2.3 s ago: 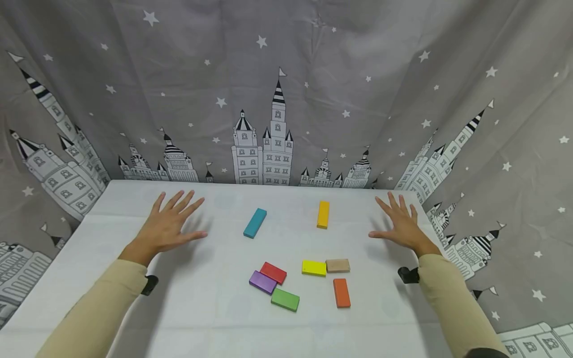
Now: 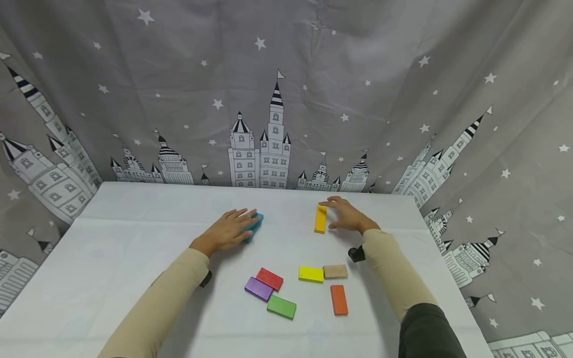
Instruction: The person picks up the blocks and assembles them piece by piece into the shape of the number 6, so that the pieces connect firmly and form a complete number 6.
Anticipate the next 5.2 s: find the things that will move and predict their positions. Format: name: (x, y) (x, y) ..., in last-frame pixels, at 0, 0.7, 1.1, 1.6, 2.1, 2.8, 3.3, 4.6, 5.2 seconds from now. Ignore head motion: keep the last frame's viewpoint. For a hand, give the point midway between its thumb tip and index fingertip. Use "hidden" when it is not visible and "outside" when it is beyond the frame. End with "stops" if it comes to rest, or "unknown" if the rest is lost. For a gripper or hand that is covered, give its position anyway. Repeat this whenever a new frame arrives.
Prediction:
golden-yellow block: (321, 219) (321, 219) (320, 221) (320, 221) (313, 219) (297, 216) (291, 213) (272, 207) (269, 206)
right hand: (313, 215) (309, 215) (309, 218) (309, 221) (302, 220) (286, 217) (281, 214) (264, 208) (259, 207)

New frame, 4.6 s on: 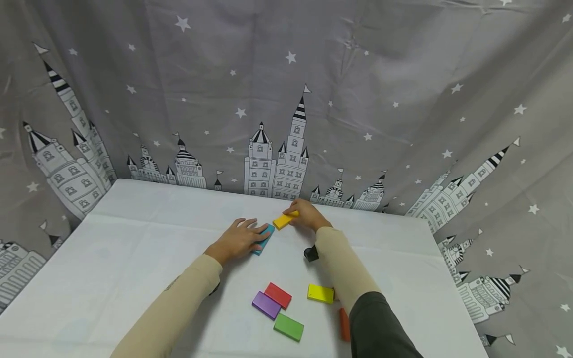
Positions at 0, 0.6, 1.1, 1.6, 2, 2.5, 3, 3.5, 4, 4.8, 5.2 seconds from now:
right hand: (276, 218) (272, 217) (270, 216) (270, 217) (270, 217) (275, 214) (283, 216) (290, 228) (299, 242) (309, 286) (312, 293)

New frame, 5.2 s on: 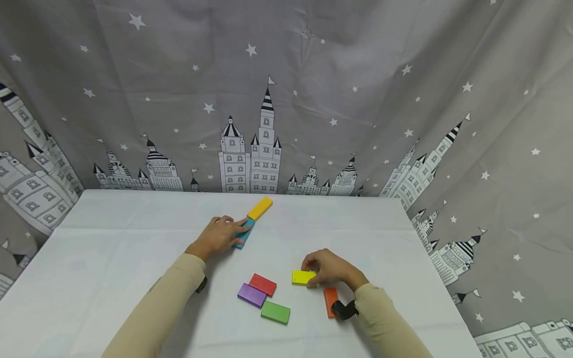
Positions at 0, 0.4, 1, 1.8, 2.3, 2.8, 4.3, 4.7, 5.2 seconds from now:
bright lemon-yellow block: (304, 277) (299, 272) (283, 264) (266, 258) (257, 256) (252, 255) stops
right hand: (294, 279) (289, 273) (273, 264) (255, 257) (247, 255) (242, 253) (239, 253) (242, 251) (258, 248)

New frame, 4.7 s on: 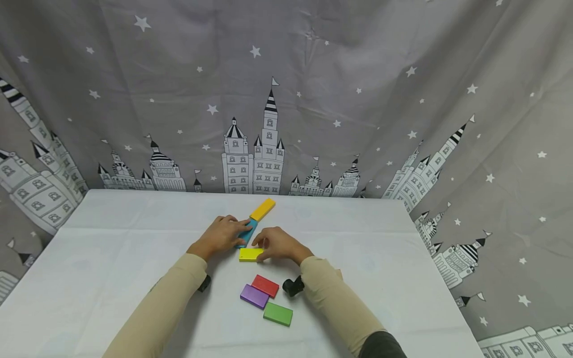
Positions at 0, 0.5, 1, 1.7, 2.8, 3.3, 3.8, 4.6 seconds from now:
natural wood block: hidden hidden (329, 275) (329, 275) (328, 273) (319, 268) (310, 263) (294, 259)
right hand: (245, 252) (261, 249) (281, 255) (306, 271) (315, 274) (306, 268) (296, 263) (281, 258)

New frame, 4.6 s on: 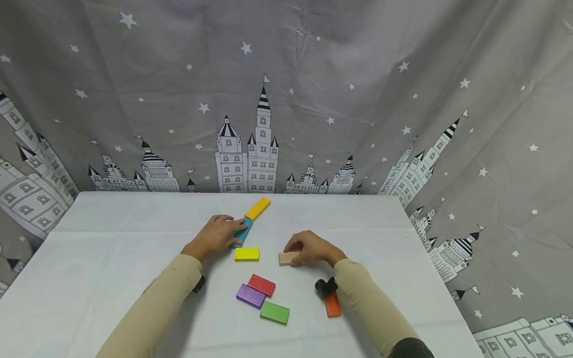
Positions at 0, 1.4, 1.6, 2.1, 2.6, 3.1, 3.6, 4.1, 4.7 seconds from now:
natural wood block: (290, 258) (271, 252) stops
right hand: (277, 257) (258, 251) (258, 251) (258, 252) (259, 251) (276, 255) (295, 265) (312, 285) (321, 299)

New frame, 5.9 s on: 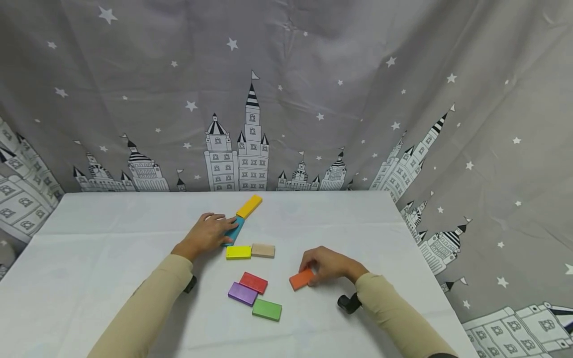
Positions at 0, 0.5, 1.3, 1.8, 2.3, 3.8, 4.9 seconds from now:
orange block: (303, 278) (297, 270) (293, 265) (288, 264) (287, 264) (281, 261) (280, 260)
right hand: (294, 279) (289, 272) (279, 267) (274, 264) (278, 266) (273, 263) (260, 265)

